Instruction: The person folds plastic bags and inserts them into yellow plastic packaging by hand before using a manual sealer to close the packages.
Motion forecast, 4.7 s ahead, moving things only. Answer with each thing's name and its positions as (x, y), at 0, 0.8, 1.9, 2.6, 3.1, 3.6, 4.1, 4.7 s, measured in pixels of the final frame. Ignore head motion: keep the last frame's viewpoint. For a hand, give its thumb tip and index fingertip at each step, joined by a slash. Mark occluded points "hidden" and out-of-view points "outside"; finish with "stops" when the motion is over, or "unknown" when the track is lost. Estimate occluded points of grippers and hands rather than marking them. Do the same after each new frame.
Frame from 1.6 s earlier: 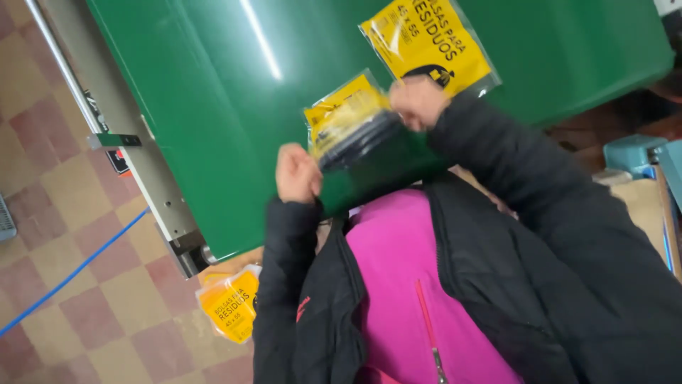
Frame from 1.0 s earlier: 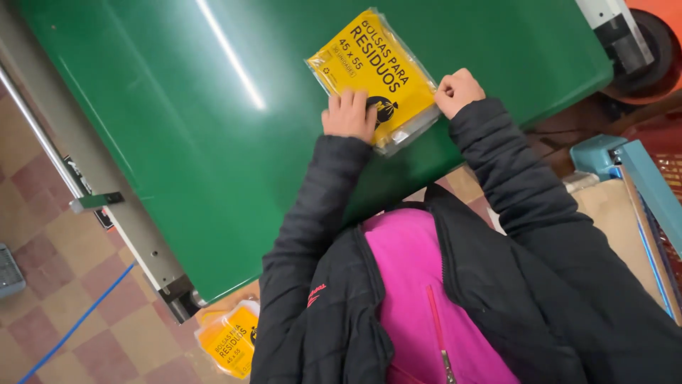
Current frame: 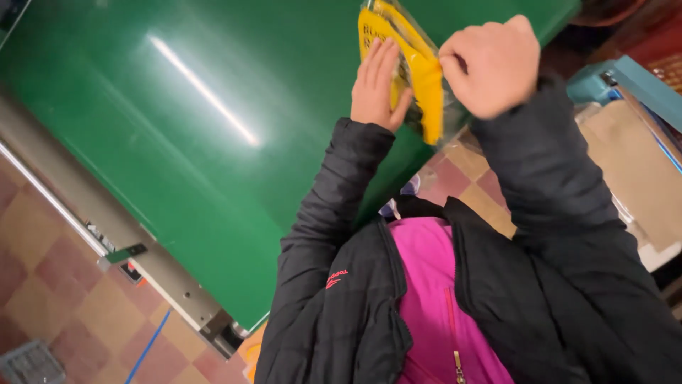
yellow package of trash bags: (400, 75) (634, 203) (603, 161) (632, 162) stops
yellow package of trash bags: (410, 59) (668, 168) (641, 216) (626, 215) outside stops
light blue heat sealer lever: (652, 94) (652, 94) (652, 94) (652, 94) (652, 94) outside (661, 160) (676, 160)
left hand: (408, 91)/(394, 47) (610, 174)/(613, 163) (610, 113)/(592, 111) (630, 146)/(630, 123) (640, 213)/(670, 181) (665, 251)/outside (666, 248)/outside (636, 204)/(653, 186)
right hand: (449, 59)/(453, 67) outside outside outside outside outside outside outside

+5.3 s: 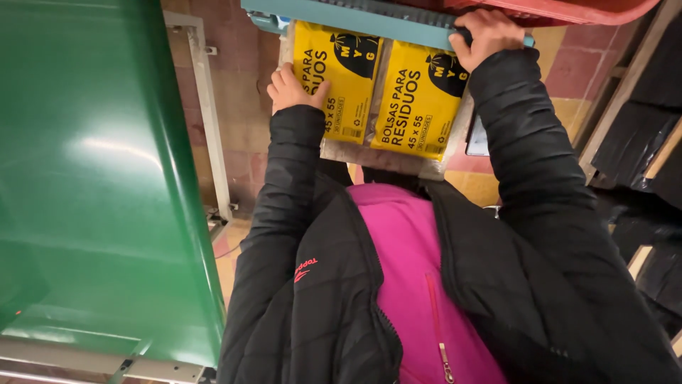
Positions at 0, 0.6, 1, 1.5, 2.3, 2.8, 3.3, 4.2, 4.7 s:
yellow package of trash bags: (335, 83) (338, 81) (341, 81) (329, 89) (309, 160) hidden hidden hidden hidden
yellow package of trash bags: (420, 98) (420, 98) (421, 97) (429, 128) (323, 146) hidden hidden hidden hidden
black plastic trash bags: hidden hidden hidden hidden hidden hidden hidden (129, 354) (156, 320)
left hand: (327, 86)/(290, 64) (329, 80)/(294, 65) (319, 75)/(305, 66) (302, 95)/(296, 90) (301, 165)/(288, 139) (218, 184)/(181, 176) (204, 253)/(208, 265) (169, 341)/(158, 351) (202, 340)/(177, 351)
right hand: (456, 36)/(461, 27) (462, 43)/(467, 28) (443, 92)/(467, 82) (447, 123)/(454, 94) (331, 169)/(320, 106) unknown

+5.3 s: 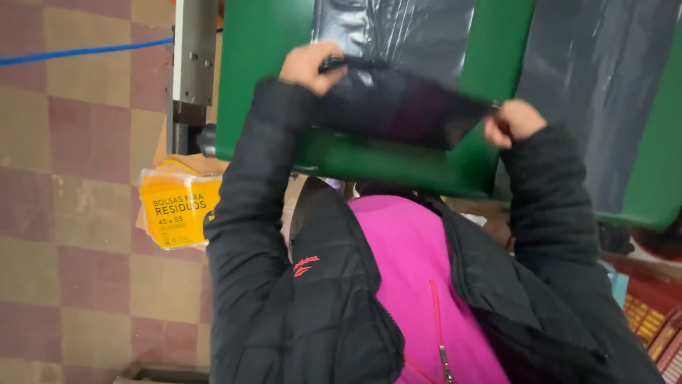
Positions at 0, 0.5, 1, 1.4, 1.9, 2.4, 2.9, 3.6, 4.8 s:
black plastic trash bags: (396, 85) (383, 53) (388, 77) (375, 78) (375, 85) (404, 118) (398, 100) (391, 103) (391, 103)
black plastic trash bags: (597, 96) (597, 96) (597, 96) (597, 96) (597, 96) (597, 96) (534, 147) (587, 136) (551, 122)
left hand: (343, 75)/(337, 63) (306, 37)/(299, 35) (319, 32)/(310, 37) (304, 27)/(305, 22) (322, 127)/(322, 78) (377, 77)/(369, 101) (460, 148)/(470, 119) (505, 192)/(515, 185) (486, 64)/(478, 61)
right hand: (492, 104)/(487, 130) outside unknown

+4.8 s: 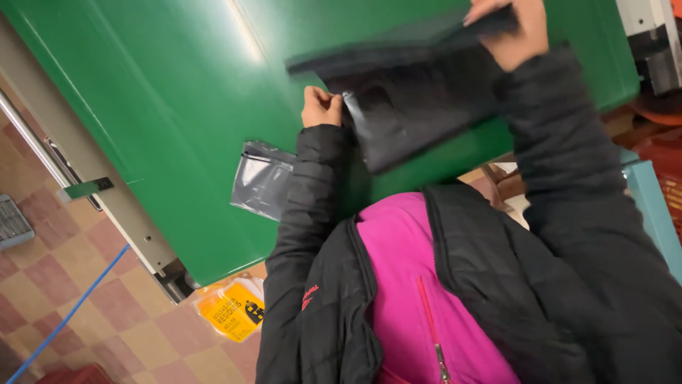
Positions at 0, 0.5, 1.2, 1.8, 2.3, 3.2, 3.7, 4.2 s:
black plastic trash bags: (421, 96) (440, 117) (426, 130) (456, 118) (433, 162) (284, 154) hidden hidden
yellow printed plastic packaging: hidden hidden hidden hidden hidden (246, 299) (207, 304) (271, 54)
left hand: (329, 94)/(322, 96) (357, 94)/(346, 82) (406, 173)/(399, 166) (420, 84)/(398, 85) (442, 120)/(429, 112) (266, 277)/(264, 281) (224, 287)/(223, 285) (335, 98)/(334, 91)
right hand: (486, 39)/(483, 33) (497, 76)/(483, 60) (413, 182)/(403, 153) (495, 120)/(487, 107) (460, 99)/(473, 65) (318, 120)/(304, 117) unknown

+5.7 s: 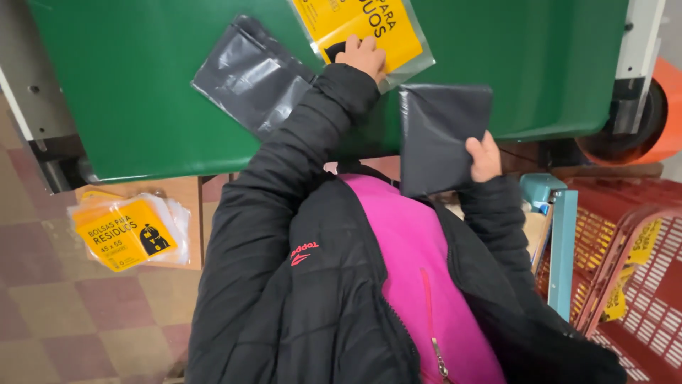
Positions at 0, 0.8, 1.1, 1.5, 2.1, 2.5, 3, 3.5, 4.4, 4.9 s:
black plastic trash bags: (254, 78) (254, 78) (254, 78) (254, 78) (254, 78) (254, 78) (265, 93) (287, 100) (361, 132) (352, 136)
black plastic trash bags: (443, 137) (433, 127) (398, 133) (387, 133) (384, 122) (433, 53) hidden hidden hidden hidden
yellow printed plastic packaging: (364, 27) (366, 30) (370, 35) (368, 37) (382, 31) (425, 28) (473, 53) (468, 84) stops
yellow printed plastic packaging: hidden hidden hidden (314, 26) (314, 26) (314, 26) (314, 26) (314, 26) (349, 29) (353, 41)
left hand: (381, 74)/(379, 65) (379, 69)/(377, 69) (396, 84)/(392, 62) (390, 91)/(388, 80) (343, 103)/(343, 94) (366, 64)/(355, 60) (221, 57)/(207, 44) (257, 51)/(248, 44) (367, 93)/(368, 70) (333, 88)/(324, 80)
right hand: (469, 138)/(467, 117) (457, 132)/(459, 109) (423, 128)/(422, 107) (407, 106)/(413, 95) (423, 94)/(423, 104) (492, 52)/(493, 58) (493, 67)/(498, 63) (297, 101)/(314, 75) (384, 138)/(394, 127) (382, 103)/(392, 101)

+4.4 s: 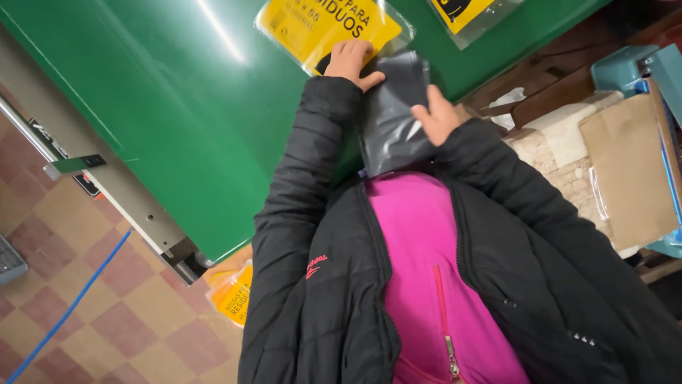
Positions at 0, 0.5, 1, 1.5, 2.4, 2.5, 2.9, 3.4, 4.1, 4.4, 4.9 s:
black plastic trash bags: (394, 112) (386, 120) (388, 132) outside hidden hidden hidden hidden hidden hidden hidden
yellow printed plastic packaging: (469, 15) (469, 15) (469, 15) (469, 15) (524, 95) (531, 105) (562, 149) (583, 213) (558, 204) (555, 195) (564, 197)
yellow printed plastic packaging: (330, 27) (337, 33) (355, 51) outside outside outside (610, 166) (639, 242) (580, 169) (583, 148) (599, 143)
left hand: (379, 73)/(370, 53) (347, 86)/(336, 85) (341, 121)/(337, 123) outside (452, 2)/outside (453, 5)/outside (534, 132)/(573, 47) (554, 210)/(564, 197) (563, 117)/(552, 117) (570, 94)/(556, 91) (578, 89)/(565, 87)
right hand: (417, 103)/(421, 88) (397, 73)/(407, 66) (416, 83)/(421, 86) outside outside outside (614, 105)/(613, 87) (651, 233)/(631, 211) (598, 218)/(596, 219) (600, 215)/(597, 215) (612, 219)/(616, 222)

